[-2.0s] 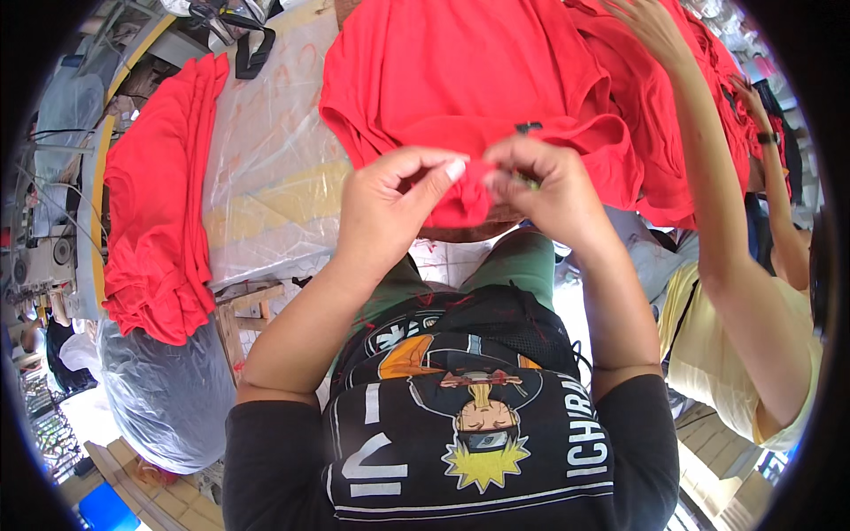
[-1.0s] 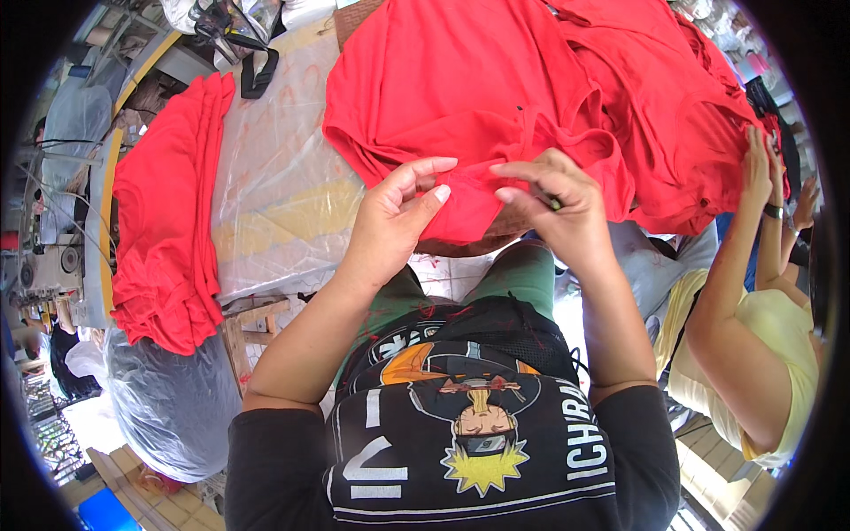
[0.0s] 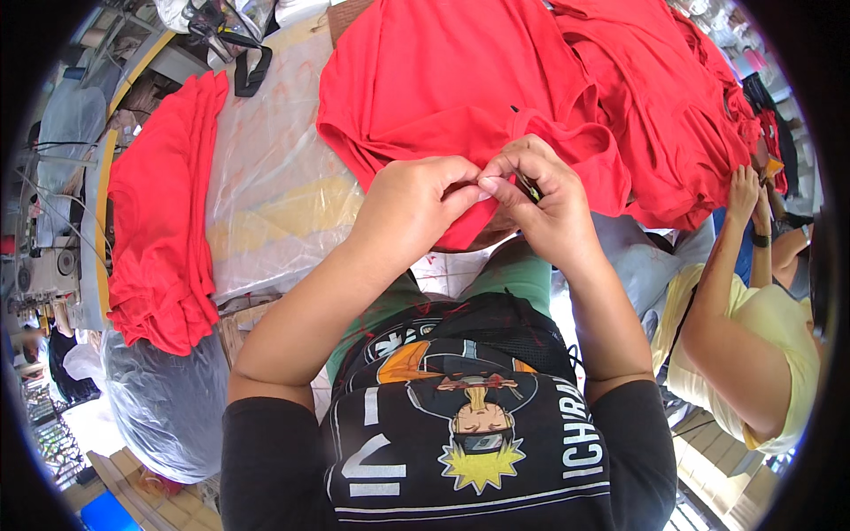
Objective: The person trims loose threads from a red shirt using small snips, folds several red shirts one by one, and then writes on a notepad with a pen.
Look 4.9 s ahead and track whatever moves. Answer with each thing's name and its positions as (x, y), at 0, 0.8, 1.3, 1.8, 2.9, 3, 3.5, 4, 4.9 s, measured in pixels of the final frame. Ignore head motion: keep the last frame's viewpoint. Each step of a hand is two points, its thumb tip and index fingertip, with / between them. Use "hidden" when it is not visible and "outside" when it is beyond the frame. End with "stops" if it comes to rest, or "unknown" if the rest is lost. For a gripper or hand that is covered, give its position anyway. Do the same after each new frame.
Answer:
small thread snips: (529, 186) (506, 199) (505, 196) (537, 198) (517, 193) (522, 182) (519, 156) (508, 205) (500, 204)
left hand: (474, 193)/(475, 173) (474, 179)/(470, 183) (471, 175)/(467, 182) (389, 239)/(392, 234) (467, 214)/(468, 203) (471, 220)/(468, 209) (463, 215)/(463, 207) (461, 198)/(463, 203) (461, 198)/(462, 199)
right hand: (487, 187)/(493, 176) (508, 211)/(507, 189) (507, 205)/(509, 188) (520, 213)/(524, 181) (486, 187)/(485, 177) (484, 182)/(483, 177) (485, 165)/(489, 162) (507, 213)/(502, 204) (494, 217)/(496, 203)

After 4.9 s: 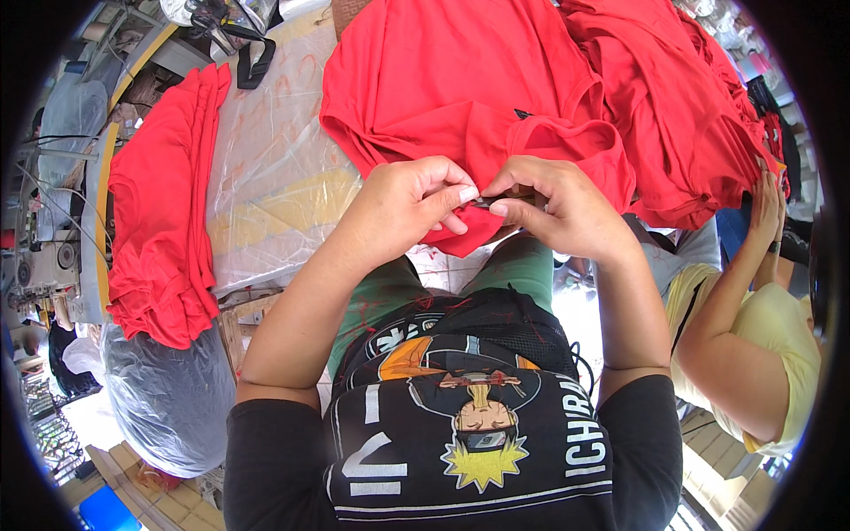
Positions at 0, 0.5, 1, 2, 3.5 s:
red shirt: (462, 104) (462, 103) (460, 104) (466, 76) (477, 82)
small thread snips: (505, 199) (507, 207) (573, 183) (589, 141) (552, 193)
left hand: (465, 192)/(467, 194) (472, 198)/(463, 204) (439, 221)/(427, 218) (449, 164)/(454, 137) (476, 201)/(479, 193)
right hand: (499, 212)/(501, 198) (503, 224)/(505, 204) (563, 203)/(538, 156) (544, 146)/(551, 145) (505, 194)/(508, 184)

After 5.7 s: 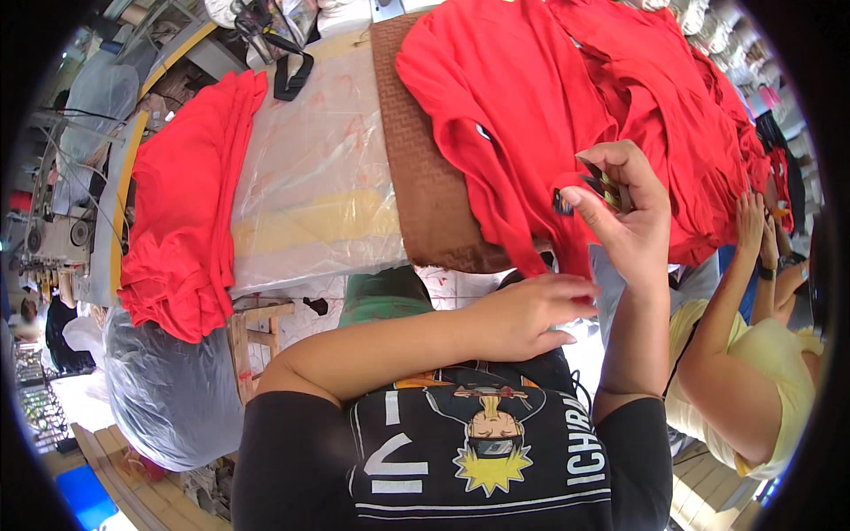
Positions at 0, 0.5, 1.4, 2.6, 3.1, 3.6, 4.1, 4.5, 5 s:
red shirt: (511, 119) (508, 106) (512, 145) (517, 143) (517, 141) (518, 138) (524, 131) (524, 127) (532, 153)
small thread snips: (604, 187) (531, 118) (553, 204) (517, 198) (516, 196) (512, 193) (533, 190) (515, 177) (594, 198)
left hand: (571, 312)/(579, 298) (418, 105)/(401, 76) (474, 147)/(481, 136) (479, 205)/(483, 196) (483, 206)/(486, 195) (482, 209)/(485, 203) (490, 182)/(495, 181) (490, 181)/(499, 179) (490, 260)/(492, 249)
right hand: (563, 193)/(578, 169) (529, 121)/(524, 103) (540, 200)/(543, 182) (519, 210)/(518, 192) (519, 208)/(518, 192) (514, 205)/(514, 189) (521, 199)/(523, 177) (527, 186)/(521, 168) (583, 206)/(588, 176)

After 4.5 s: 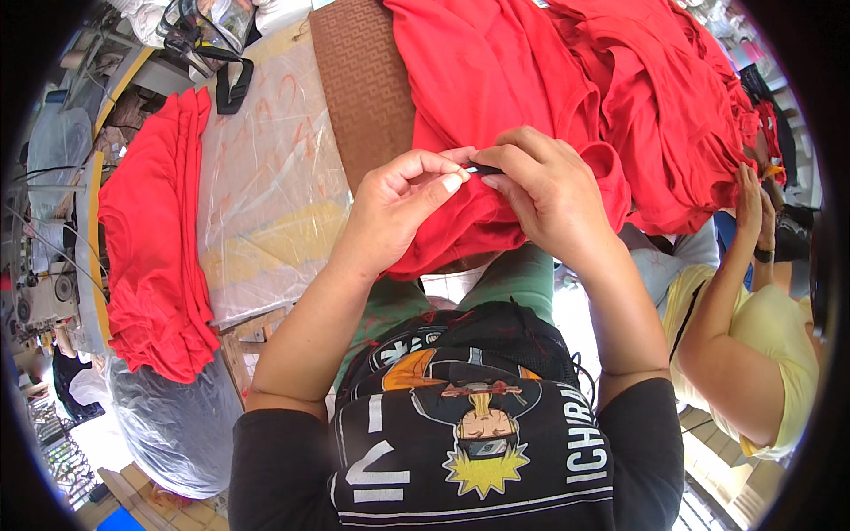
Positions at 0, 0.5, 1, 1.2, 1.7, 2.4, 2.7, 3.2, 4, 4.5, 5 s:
red shirt: (491, 109) (504, 140) (502, 129) (502, 132) (509, 134) (511, 133) (514, 130) (513, 135) (516, 139) (521, 167) (521, 167)
small thread snips: (486, 170) (583, 187) (533, 213) (537, 210) (555, 222) (557, 204) (554, 210) (547, 214) (534, 207) (587, 224) (501, 290)
left hand: (456, 179)/(467, 175) (455, 307)/(458, 290) (486, 215)/(483, 197) (480, 207)/(475, 199) (482, 198)/(475, 192) (503, 220)/(501, 186) (509, 211)/(502, 193) (498, 202)/(494, 195) (505, 203)/(503, 194) (456, 277)/(446, 239) outside
right hand: (501, 180)/(492, 159) (570, 198)/(574, 163) (507, 212)/(507, 197) (508, 212)/(510, 199) (512, 230)/(517, 208) (519, 200)/(523, 196) (525, 205)/(536, 190) (549, 220)/(546, 206) (537, 216)/(535, 202) (564, 245)/(567, 212) (483, 309)/(484, 289)

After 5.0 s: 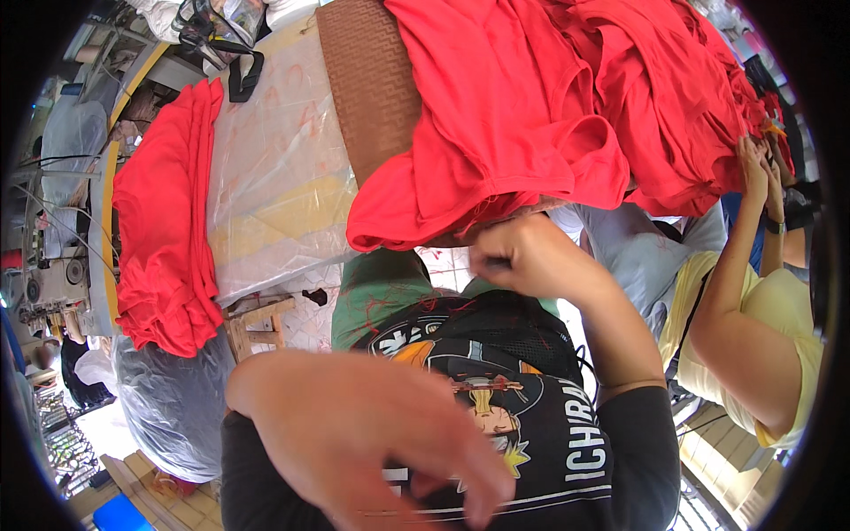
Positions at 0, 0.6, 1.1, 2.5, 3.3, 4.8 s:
red shirt: (491, 122) (491, 122) (499, 85) (487, 80) (479, 77) (476, 99)
small thread snips: (497, 263) (609, 243) (573, 154) (506, 188) (530, 181) (560, 147)
left hand: outside/(433, 512) outside (468, 190)/(481, 166) (472, 168)/(471, 162) (468, 159)/(465, 155) (417, 184)/(429, 138)
right hand: (479, 281)/(480, 262) (592, 258)/(584, 225) (529, 170)/(529, 164) (515, 201)/(508, 176) (513, 184)/(506, 158) (534, 155)/(532, 134)

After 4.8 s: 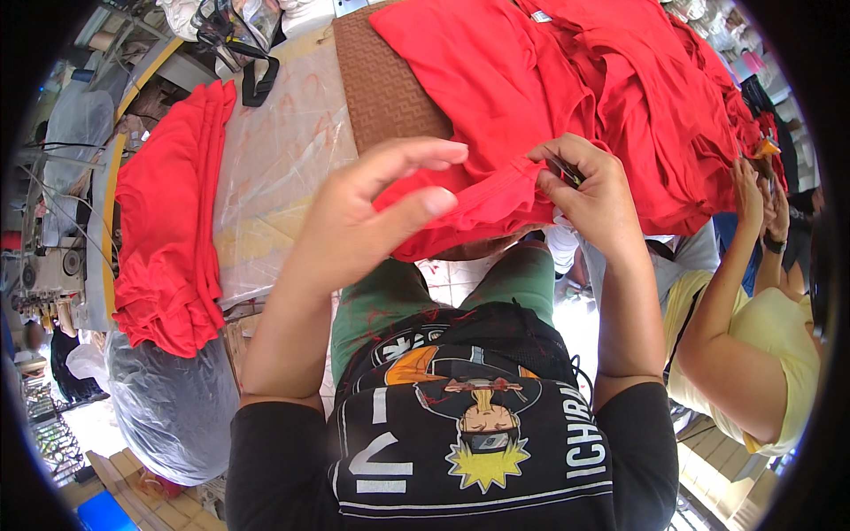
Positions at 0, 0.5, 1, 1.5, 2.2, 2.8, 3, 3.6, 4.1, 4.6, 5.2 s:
red shirt: (494, 122) (483, 133) (480, 144) (495, 141) (485, 114) (485, 114) (481, 121) hidden (305, 144) (395, 86) (393, 132)
small thread snips: (566, 170) (492, 225) (473, 223) (610, 232) (585, 195) (616, 179) (657, 154) hidden hidden hidden hidden
left hand: (444, 195)/(454, 155) (442, 229)/(445, 220) (436, 240)/(444, 204) (440, 238)/(447, 210) (177, 185)/(211, 103) (323, 217)/(348, 179) (336, 156)/(326, 139) unknown
right hand: (542, 176)/(540, 157) (483, 229)/(478, 216) (472, 225)/(467, 212) (583, 237)/(565, 218) (557, 194)/(553, 179) (596, 168)/(595, 160) (582, 188)/(594, 195) unknown

